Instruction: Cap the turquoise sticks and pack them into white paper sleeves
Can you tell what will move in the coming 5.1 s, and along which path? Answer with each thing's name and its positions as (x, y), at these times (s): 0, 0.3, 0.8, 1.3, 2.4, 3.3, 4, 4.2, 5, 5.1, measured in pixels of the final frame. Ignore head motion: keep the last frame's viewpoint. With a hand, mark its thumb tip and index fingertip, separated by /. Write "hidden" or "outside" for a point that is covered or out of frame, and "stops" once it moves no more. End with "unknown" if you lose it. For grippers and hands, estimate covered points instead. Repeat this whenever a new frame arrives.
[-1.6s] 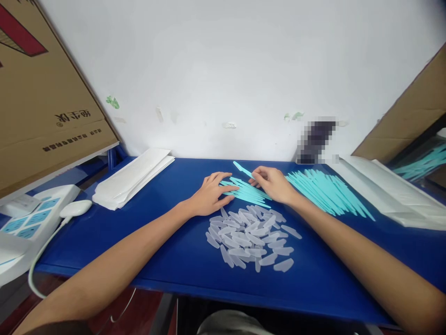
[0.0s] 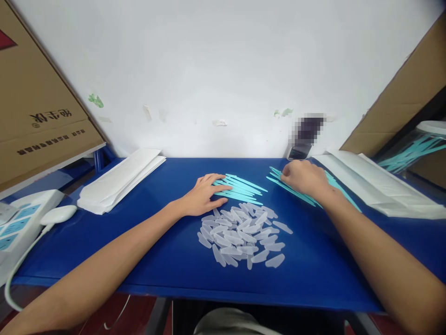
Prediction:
turquoise stick: (287, 177) (284, 173) (259, 180) (259, 180) (254, 177) (254, 177) hidden hidden hidden hidden
turquoise stick: hidden hidden hidden hidden hidden (269, 179) (251, 175) (247, 177) hidden hidden
left hand: (227, 200)/(234, 190) (224, 191)/(227, 177) (225, 200)/(234, 196) (226, 199)/(231, 186) (236, 185)/(238, 173) (233, 180)/(236, 172) (215, 185)/(210, 193) (214, 188)/(212, 191) (233, 210)/(240, 203) (241, 219)/(250, 206)
right hand: (283, 178)/(284, 179) (280, 174)/(281, 174) (258, 176)/(255, 175) (261, 180)/(261, 182) (251, 176)/(250, 179) (272, 181)/(273, 185) (252, 175)/(252, 176) (249, 175)/(247, 177) (242, 197)/(243, 196) (242, 196)/(243, 198)

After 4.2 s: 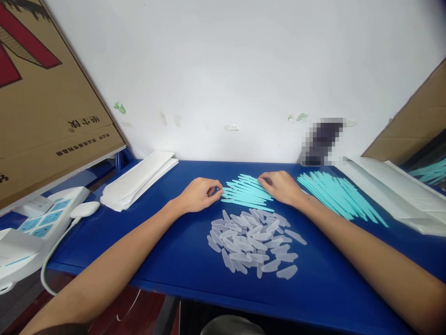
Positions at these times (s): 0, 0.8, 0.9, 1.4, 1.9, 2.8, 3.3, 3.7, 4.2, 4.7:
translucent plastic cap: hidden hidden hidden hidden (224, 212) (224, 199) (229, 201) (231, 200) (233, 201) hidden
left hand: (224, 191)/(222, 195) (243, 215)/(250, 208) (251, 224)/(260, 212) (235, 212)/(240, 207) (222, 213)/(221, 214) (216, 200)/(215, 204) (224, 199)/(222, 205) (228, 199)/(227, 204) (232, 201)/(228, 203) (241, 209)/(242, 211)
right hand: (260, 180)/(258, 182) (252, 202)/(253, 202) (253, 201)/(253, 203) (256, 196)/(258, 193) (261, 204)/(267, 212) (265, 196)/(261, 198) (256, 200)/(255, 205) (260, 200)/(259, 206) (262, 199)/(259, 203) (260, 199)/(263, 205)

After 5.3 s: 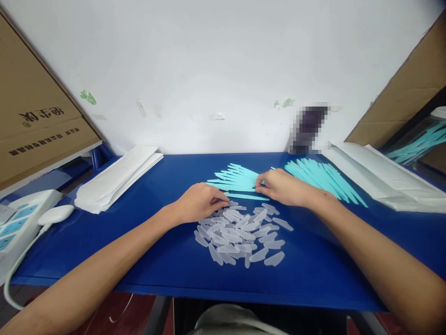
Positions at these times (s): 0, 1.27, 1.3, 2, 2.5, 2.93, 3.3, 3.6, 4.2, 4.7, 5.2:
turquoise stick: hidden hidden hidden hidden hidden hidden (235, 181) (238, 166) (240, 176) (237, 182) (238, 192)
translucent plastic cap: (232, 203) (213, 190) (212, 190) (219, 192) stops
translucent plastic cap: hidden hidden hidden (239, 208) (238, 207) (208, 175) (202, 182) (206, 184) (210, 186) (214, 188) (217, 188)
left hand: (228, 205)/(231, 206) (211, 190)/(208, 193) (212, 190)/(208, 193) (221, 196)/(221, 199) (236, 207)/(237, 209) (204, 175)/(205, 177) (199, 181)/(198, 183) (203, 186)/(202, 187) (208, 186)/(207, 187) (214, 188)/(212, 191) (216, 190)/(214, 190)
right hand: (257, 189)/(260, 193) (251, 183)/(252, 188) (250, 184)/(250, 189) (250, 183)/(249, 187) (248, 186)/(251, 192) (251, 186)/(252, 192) (255, 180)/(256, 185) (260, 170)/(259, 171) (261, 171)/(263, 175) (255, 177)/(255, 181) (250, 184)/(249, 186)

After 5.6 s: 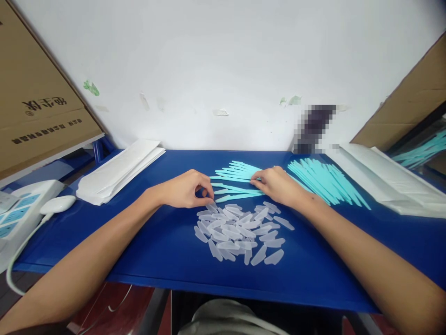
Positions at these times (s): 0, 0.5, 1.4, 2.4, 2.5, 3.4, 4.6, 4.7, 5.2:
turquoise stick: hidden hidden (240, 173) (234, 175) (234, 175) (239, 183) (240, 184) hidden hidden
translucent plastic cap: (211, 204) (205, 190) (210, 175) (214, 176) (214, 177) (220, 179) hidden hidden hidden
left hand: (216, 204)/(214, 205) (206, 193)/(200, 193) (208, 175)/(207, 177) (211, 176)/(211, 179) (212, 176)/(211, 179) (217, 181)/(219, 179) (227, 196)/(231, 196) (234, 207)/(237, 206) (236, 207)/(236, 208)
right hand: (253, 181)/(251, 185) (258, 176)/(259, 181) (263, 166)/(261, 171) (253, 173)/(251, 178) (253, 174)/(251, 180) (253, 195)/(259, 189) (254, 175)/(255, 181) (256, 175)/(257, 183) (256, 178)/(257, 181)

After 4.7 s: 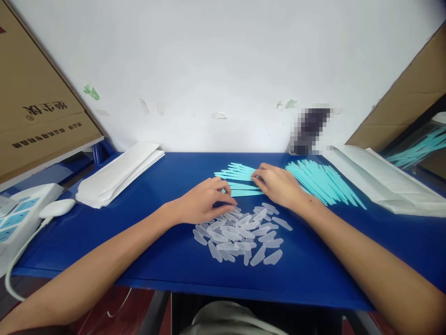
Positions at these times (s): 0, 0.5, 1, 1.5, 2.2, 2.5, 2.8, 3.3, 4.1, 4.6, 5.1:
translucent plastic cap: (235, 208) (235, 209) (214, 179) (215, 178) hidden hidden hidden hidden hidden hidden hidden
translucent plastic cap: hidden hidden (230, 207) (230, 207) (230, 207) (230, 207) (213, 172) (210, 175) (211, 175) (210, 174) (213, 175)
left hand: (234, 209)/(236, 208) (235, 209)/(235, 210) (211, 177)/(214, 180) (211, 178)/(216, 180) (225, 194)/(226, 196) (231, 206)/(231, 206) (213, 174)/(213, 175) (207, 175)/(209, 177) stops
right hand: (255, 177)/(256, 185) (255, 180)/(256, 183) (261, 173)/(261, 178) (251, 176)/(253, 181) (258, 176)/(256, 179) (258, 178)/(257, 180) (258, 175)/(259, 180) (256, 179)/(256, 183) (260, 182)/(260, 188) (261, 180)/(264, 185) (264, 172)/(262, 176)

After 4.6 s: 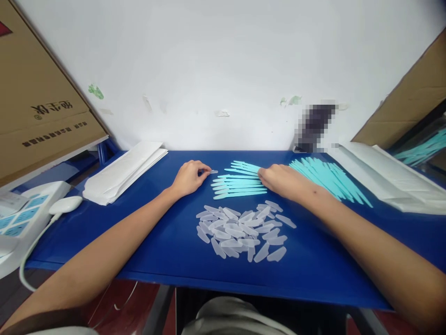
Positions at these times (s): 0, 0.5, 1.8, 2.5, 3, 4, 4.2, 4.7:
translucent plastic cap: hidden hidden hidden (235, 213) (231, 182) (221, 169) stops
left hand: (209, 172)/(212, 173) (211, 173)/(214, 175) (212, 175)/(216, 175) (236, 221)/(236, 215) (232, 185)/(233, 185) (220, 169)/(220, 171) stops
right hand: (264, 177)/(267, 182) (268, 170)/(266, 173) (255, 173)/(255, 177) (264, 175)/(267, 181) (265, 175)/(268, 180) (264, 170)/(263, 174) (257, 169)/(256, 173) (260, 170)/(257, 173)

